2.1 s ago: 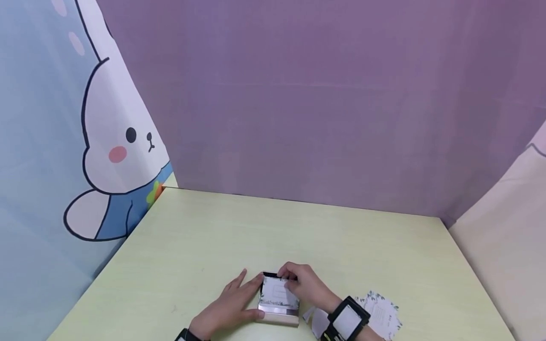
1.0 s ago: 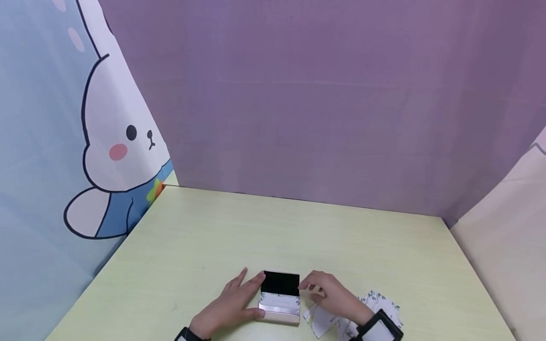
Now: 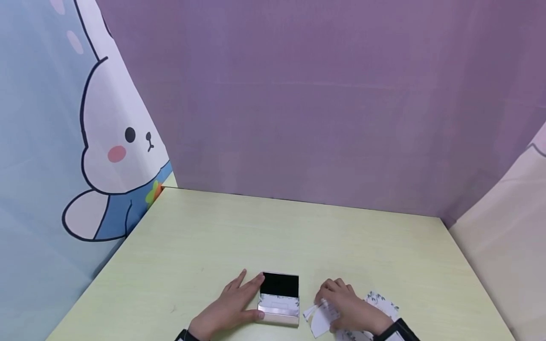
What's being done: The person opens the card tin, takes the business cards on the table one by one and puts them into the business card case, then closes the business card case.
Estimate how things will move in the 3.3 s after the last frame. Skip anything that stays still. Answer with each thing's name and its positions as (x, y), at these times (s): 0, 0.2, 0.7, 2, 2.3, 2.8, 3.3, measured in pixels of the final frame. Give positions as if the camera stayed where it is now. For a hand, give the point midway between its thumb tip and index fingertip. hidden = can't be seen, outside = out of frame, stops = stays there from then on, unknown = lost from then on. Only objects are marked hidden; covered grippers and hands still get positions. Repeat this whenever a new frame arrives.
white business card with yellow streak: (322, 319) (323, 319) (322, 312) (279, 284) (278, 289) (276, 292) (272, 297)
right hand: (316, 309) (316, 307) (315, 298) (280, 266) (277, 270) (275, 274) (273, 283)

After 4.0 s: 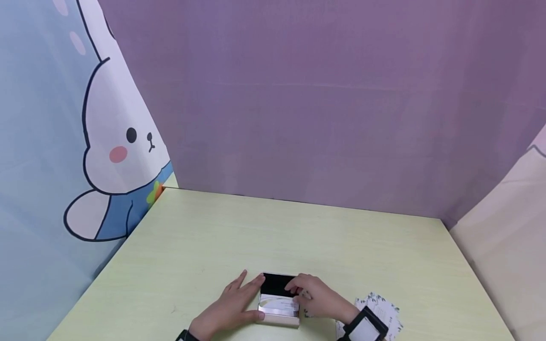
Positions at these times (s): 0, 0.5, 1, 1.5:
right hand: (285, 287) (309, 294) stops

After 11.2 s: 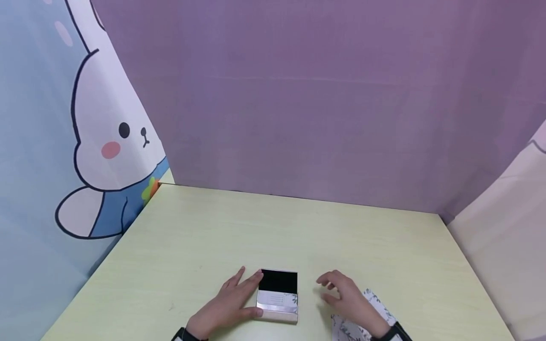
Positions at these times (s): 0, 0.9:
right hand: (315, 281) (357, 304)

